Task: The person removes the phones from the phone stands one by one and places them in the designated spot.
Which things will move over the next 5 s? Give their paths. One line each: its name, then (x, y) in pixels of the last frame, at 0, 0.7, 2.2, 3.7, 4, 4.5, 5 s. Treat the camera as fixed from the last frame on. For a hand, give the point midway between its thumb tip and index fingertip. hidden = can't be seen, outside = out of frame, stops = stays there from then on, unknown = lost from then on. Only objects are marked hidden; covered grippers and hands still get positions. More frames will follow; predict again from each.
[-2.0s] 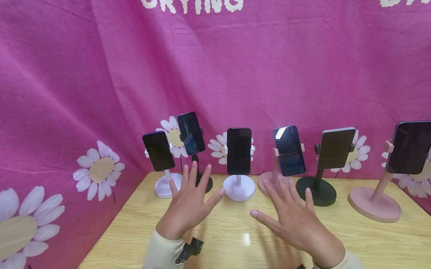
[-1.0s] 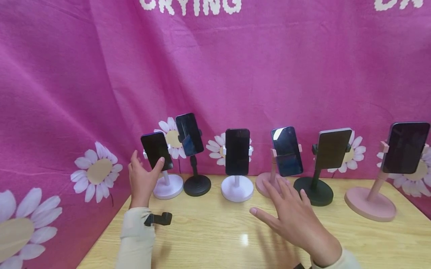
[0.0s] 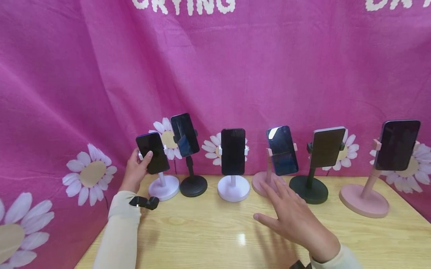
blue-edged smartphone: (153, 153) (154, 154) (215, 188) (252, 188) (252, 188) (254, 190) (257, 193)
white phone stand: (162, 178) (162, 180) (216, 221) (249, 219) (248, 219) (247, 220) (242, 212)
left hand: (156, 148) (156, 149) (217, 179) (241, 188) (241, 190) (238, 192) (235, 191)
right hand: (258, 196) (260, 193) (261, 190) (247, 168) (248, 168) (249, 170) (251, 174)

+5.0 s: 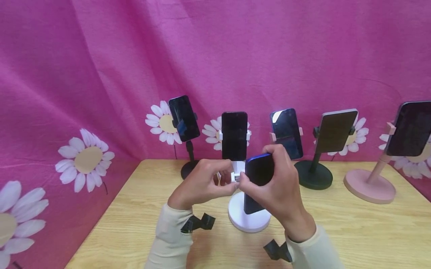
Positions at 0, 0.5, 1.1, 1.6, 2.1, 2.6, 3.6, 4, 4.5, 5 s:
blue-edged smartphone: (259, 183) (260, 187) (282, 187) (323, 204) (331, 219) (326, 224) (324, 228) stops
white phone stand: (242, 202) (244, 199) (250, 192) (252, 194) (253, 193) (254, 193) (251, 195) (248, 195) (210, 187) (173, 170)
left hand: (236, 180) (240, 179) (243, 180) (243, 181) (244, 180) (245, 180) (247, 177) (238, 175) (188, 174) (144, 163)
right hand: (253, 163) (254, 167) (276, 166) (308, 178) (317, 192) (316, 197) (312, 210) stops

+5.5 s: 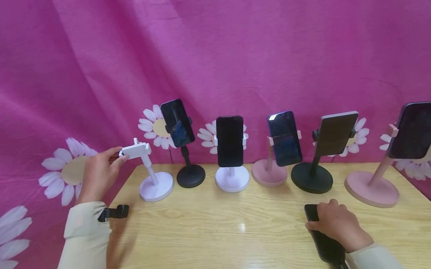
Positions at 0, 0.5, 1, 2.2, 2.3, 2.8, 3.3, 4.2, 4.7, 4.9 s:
purple-edged smartphone: (178, 123) (178, 123) (178, 123) (185, 126) (186, 129) (188, 144) (210, 168) (253, 183) (253, 182) (253, 180)
black phone stand: (187, 158) (187, 158) (187, 158) (192, 162) (193, 164) (196, 182) (215, 209) (249, 229) (251, 228) (250, 225)
left hand: (132, 152) (134, 142) (175, 121) (181, 129) (182, 131) (185, 146) (206, 170) (242, 185) (242, 183) (242, 180)

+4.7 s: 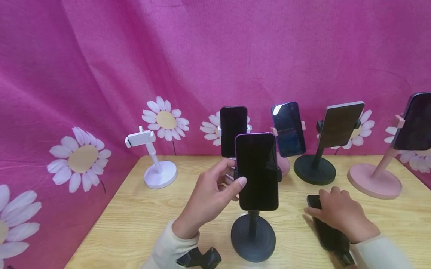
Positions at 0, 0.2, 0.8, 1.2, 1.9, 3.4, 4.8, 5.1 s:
purple-edged smartphone: (257, 172) (257, 169) (261, 153) (261, 157) (260, 160) (264, 168) (297, 216) (296, 221)
black phone stand: (254, 217) (253, 213) (257, 195) (257, 198) (256, 198) (256, 202) (242, 190) (241, 190)
left hand: (245, 173) (246, 170) (248, 156) (247, 155) (245, 156) (248, 157) (231, 154) (231, 154)

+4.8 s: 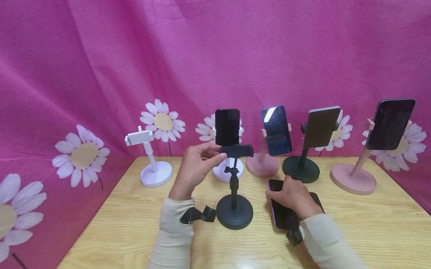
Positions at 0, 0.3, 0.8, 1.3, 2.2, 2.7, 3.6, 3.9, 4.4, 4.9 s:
black phone stand: (234, 185) (234, 185) (226, 183) (190, 171) (186, 153) stops
black smartphone: (227, 132) (227, 132) (227, 132) (227, 132) (227, 132) (227, 132) (227, 133) (227, 134) (230, 140) (233, 153)
white phone stand: (228, 163) (228, 163) (228, 163) (228, 163) (228, 163) (228, 163) (224, 156) (223, 157) (224, 171) (220, 188)
left hand: (225, 151) (225, 151) (218, 150) (181, 140) (177, 124) (181, 124) (219, 132) (219, 132) (222, 138) (224, 152)
right hand: (277, 187) (278, 194) (277, 197) (277, 198) (283, 197) (269, 182) (239, 132) (239, 131) (243, 138) (247, 151)

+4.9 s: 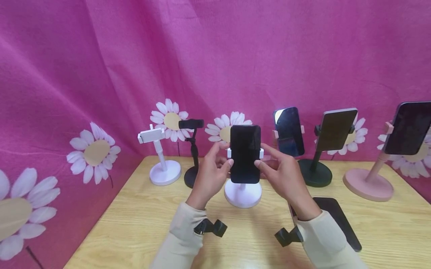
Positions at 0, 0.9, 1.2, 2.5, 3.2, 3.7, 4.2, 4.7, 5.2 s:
black smartphone: (245, 154) (247, 160) (247, 161) (247, 162) (245, 169) (247, 171) (277, 183) (276, 204) (277, 210)
white phone stand: (243, 187) (243, 193) (243, 193) (241, 194) (232, 192) (233, 191) (244, 179) stops
left hand: (235, 152) (234, 154) (234, 155) (229, 160) (232, 158) stops
right hand: (258, 152) (258, 155) (252, 143) (246, 140) (245, 143) (248, 146) (274, 156) (270, 179) (269, 190)

